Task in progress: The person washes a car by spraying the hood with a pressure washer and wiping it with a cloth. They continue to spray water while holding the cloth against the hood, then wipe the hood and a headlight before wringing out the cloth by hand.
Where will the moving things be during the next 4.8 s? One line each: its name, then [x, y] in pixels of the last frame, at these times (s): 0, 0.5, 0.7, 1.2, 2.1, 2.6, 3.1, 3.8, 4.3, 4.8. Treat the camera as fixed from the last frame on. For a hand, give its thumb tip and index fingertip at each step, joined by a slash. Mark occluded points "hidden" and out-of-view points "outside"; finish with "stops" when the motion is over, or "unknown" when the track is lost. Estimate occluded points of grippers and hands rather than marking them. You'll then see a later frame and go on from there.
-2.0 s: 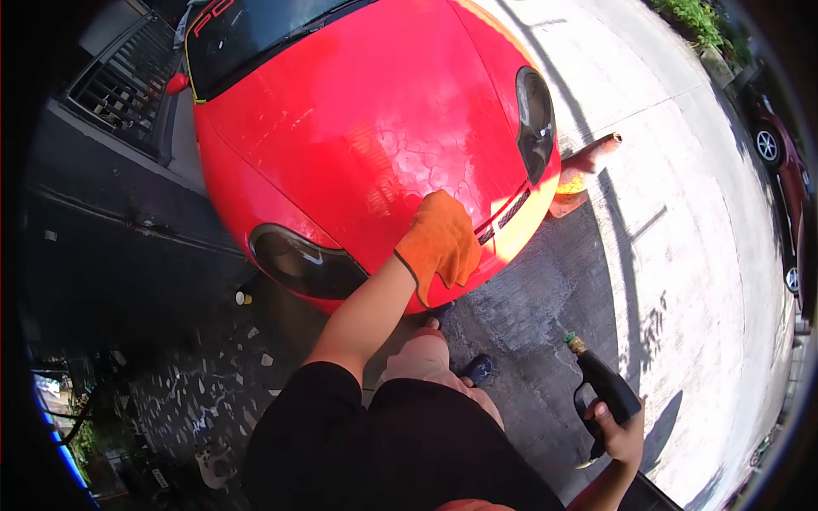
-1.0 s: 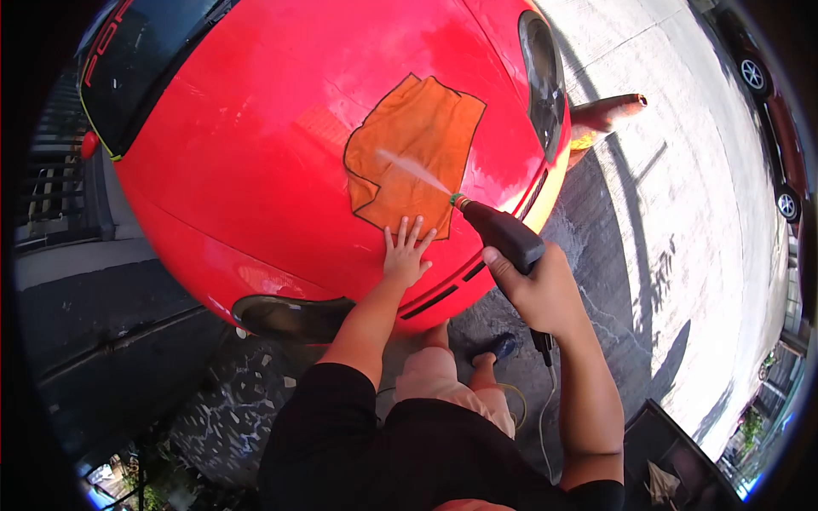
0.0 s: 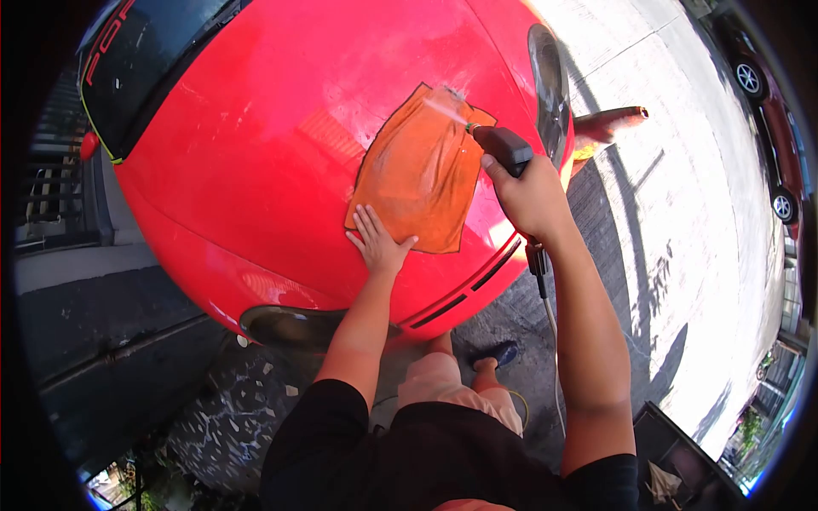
black pressure washer spray gun: [505, 148] [486, 140] [452, 182] [480, 124] [526, 139] [535, 163] [537, 175] [521, 191] [510, 157] [501, 177]
left hand: [414, 237]/[366, 205] [362, 198]/[353, 200] [349, 209]/[340, 210] [384, 228]/[365, 203] [412, 218]/[370, 179] [466, 251]/[473, 212] [469, 240]/[472, 211] [409, 120]/[406, 93] [411, 158]/[409, 135] [431, 181]/[412, 147]
right hand: [482, 168]/[503, 182] [462, 158]/[486, 182] [438, 198]/[466, 215] [457, 142]/[482, 164] [505, 158]/[523, 177] [518, 181]/[530, 191] [521, 194]/[534, 207] [511, 201]/[525, 217] [494, 173]/[508, 193] [495, 183]/[508, 197]

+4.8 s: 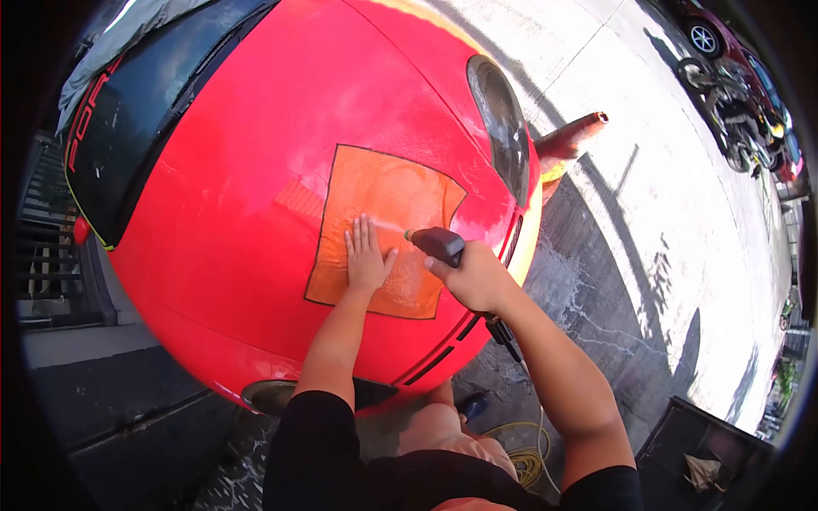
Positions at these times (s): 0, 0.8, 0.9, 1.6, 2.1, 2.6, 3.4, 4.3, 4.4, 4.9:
orange cloth: [383, 230] [386, 232] [388, 233] [391, 236] [386, 239] [374, 247] [380, 238] [389, 236] [393, 237] [398, 235]
black pressure washer spray gun: [440, 245] [500, 222] [509, 227] [501, 293] [458, 317] [399, 273] [432, 271] [481, 262] [508, 284] [533, 368]
left hand: [393, 247]/[368, 218] [430, 315]/[445, 293] [430, 324]/[444, 300] [432, 339]/[424, 309] [412, 326]/[397, 304] [367, 311]/[322, 296] [368, 304]/[319, 300] [383, 239]/[360, 202] [398, 234]/[382, 196] [408, 196]/[411, 161]
right hand: [432, 255]/[452, 262] [485, 242]/[503, 253] [493, 247]/[509, 258] [493, 314]/[503, 312] [455, 327]/[476, 322] [383, 315]/[410, 309] [416, 294]/[443, 295] [465, 284]/[485, 288] [495, 300]/[511, 306] [524, 380]/[533, 379]

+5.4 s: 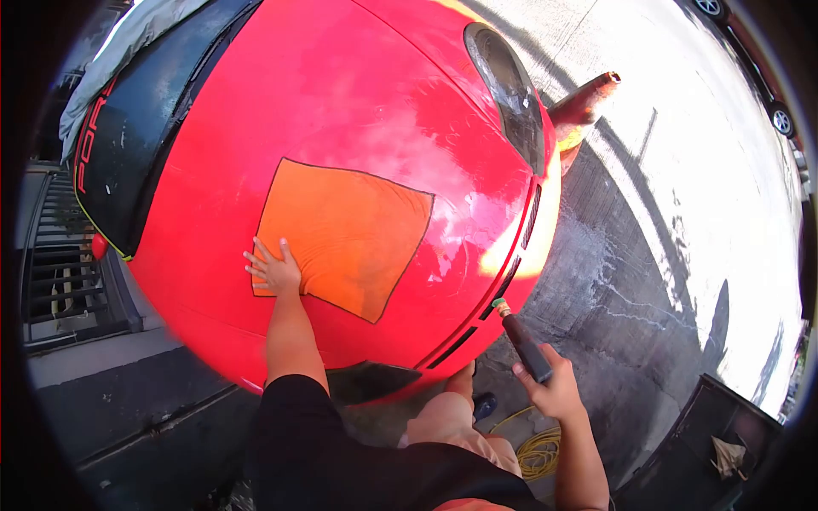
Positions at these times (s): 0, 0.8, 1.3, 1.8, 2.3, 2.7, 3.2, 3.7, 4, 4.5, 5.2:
orange cloth: [343, 236] [330, 251] [327, 250] [322, 253] [321, 245] [323, 252] [331, 249] [333, 251] [331, 252] [334, 252] [337, 262]
black pressure washer spray gun: [525, 346] [400, 364] [367, 356] [323, 272] [305, 356] [332, 330] [406, 334] [408, 318] [398, 294] [403, 370] [428, 414]
left hand: [286, 237]/[256, 238] [388, 325]/[334, 314] [388, 326]/[340, 296] [386, 325]/[338, 299] [360, 312]/[304, 304] [367, 311]/[315, 296] [401, 317]/[354, 283] [406, 319]/[359, 281] [405, 321]/[359, 284] [403, 322]/[350, 300] [406, 326]/[353, 318]
right hand: [514, 369]/[530, 362] [390, 382]/[419, 372] [355, 367]/[389, 356] [314, 307]/[350, 300] [300, 367]/[324, 352] [319, 358]/[355, 349] [391, 354]/[418, 345] [394, 326]/[427, 318] [380, 313]/[415, 311] [394, 389]/[422, 379] [427, 433]/[435, 414]

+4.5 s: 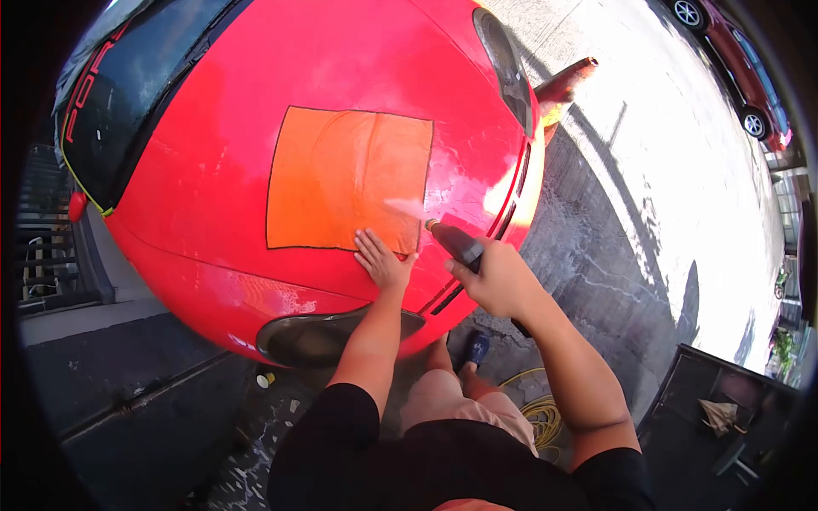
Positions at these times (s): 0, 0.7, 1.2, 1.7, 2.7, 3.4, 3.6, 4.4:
orange cloth: [350, 180] [354, 187] [354, 188] [352, 185] [349, 179] [353, 159] [428, 129] [344, 186]
black pressure washer spray gun: [458, 244] [476, 305] [482, 277] [449, 269] [452, 228] [511, 341] [516, 340] [502, 342]
left hand: [414, 254]/[364, 228] [416, 260]/[365, 248] [417, 260]/[363, 251] [414, 260]/[362, 252] [415, 269]/[407, 239] [397, 117]/[407, 124] [385, 43]/[420, 48] [347, 191]/[336, 171]
right hand: [451, 262]/[473, 257] [477, 327]/[481, 308] [480, 306]/[474, 277] [447, 292]/[463, 280] [445, 254]/[473, 247] [505, 357]/[516, 350] [508, 356]/[518, 348] [499, 362]/[511, 352]

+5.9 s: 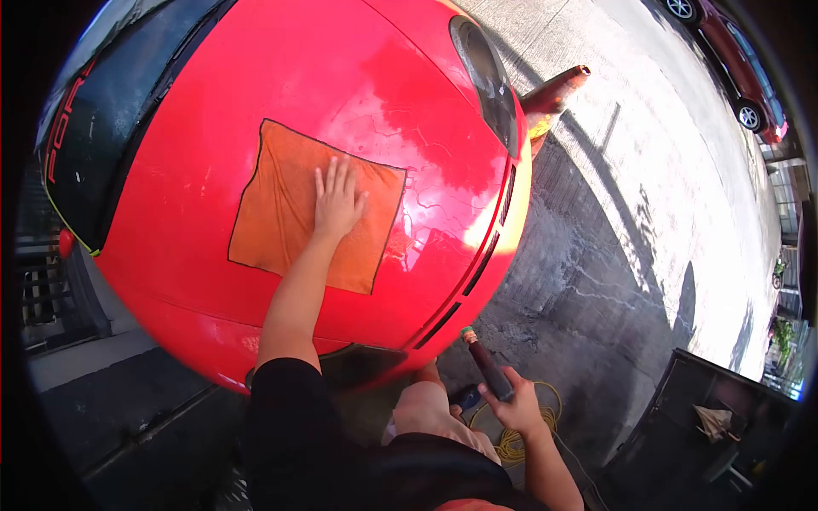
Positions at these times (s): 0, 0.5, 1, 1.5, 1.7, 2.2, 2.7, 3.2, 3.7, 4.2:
orange cloth: [314, 207] [310, 209] [297, 214] [289, 215] [288, 234] [296, 220] [299, 209] [293, 209] [290, 214] [286, 219]
black pressure washer spray gun: [489, 368] [395, 375] [258, 367] [213, 345] [212, 292] [230, 192] [231, 326] [254, 316] [256, 312] [246, 326]
left hand: [363, 193]/[348, 164] [271, 246]/[234, 246] [326, 295]/[297, 274] [335, 302]/[308, 273] [314, 282]/[285, 261] [287, 272]/[236, 250] [284, 271]/[229, 264] [284, 279]/[234, 265] unknown
right hand: [481, 389]/[494, 373] [400, 412]/[402, 347] [266, 400]/[263, 346] [215, 367]/[216, 323] [209, 325]/[219, 277] [217, 221]/[244, 179] [229, 339]/[235, 297] [248, 333]/[264, 288] [251, 326]/[267, 286] [254, 350]/[252, 308]

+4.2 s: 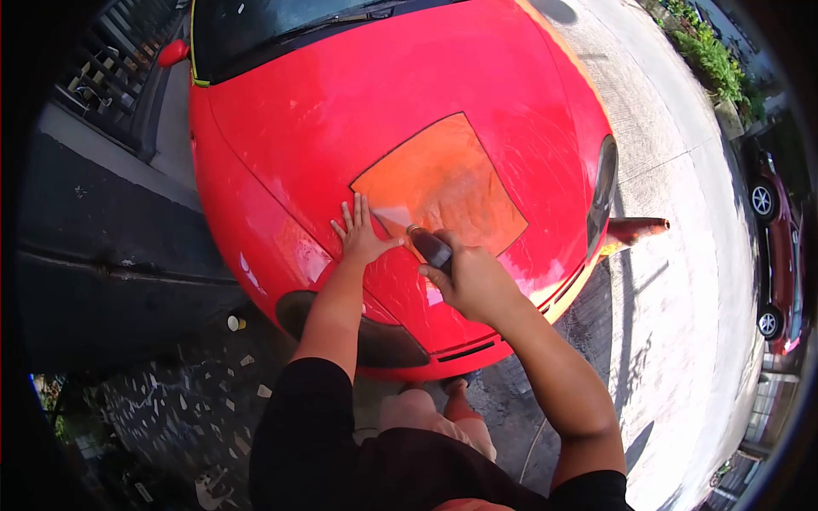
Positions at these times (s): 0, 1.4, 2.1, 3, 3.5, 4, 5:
orange cloth: [438, 194] [441, 202] [444, 225] [457, 227] [459, 228] [460, 228] [463, 222]
black pressure washer spray gun: [432, 248] [479, 318] [486, 359] [588, 314] [579, 301] [561, 291] [504, 292]
left hand: [398, 244]/[361, 194] [437, 285]/[425, 289] [414, 294]/[413, 272] [439, 312]/[428, 265] [439, 308]/[428, 259] [440, 308]/[426, 258] [439, 190]/[439, 167]
right hand: [428, 271]/[444, 239] [469, 338]/[485, 304] [476, 380]/[495, 349] [575, 318]/[582, 315] [563, 308]/[575, 303] [545, 299]/[560, 292] [499, 300]/[514, 285]

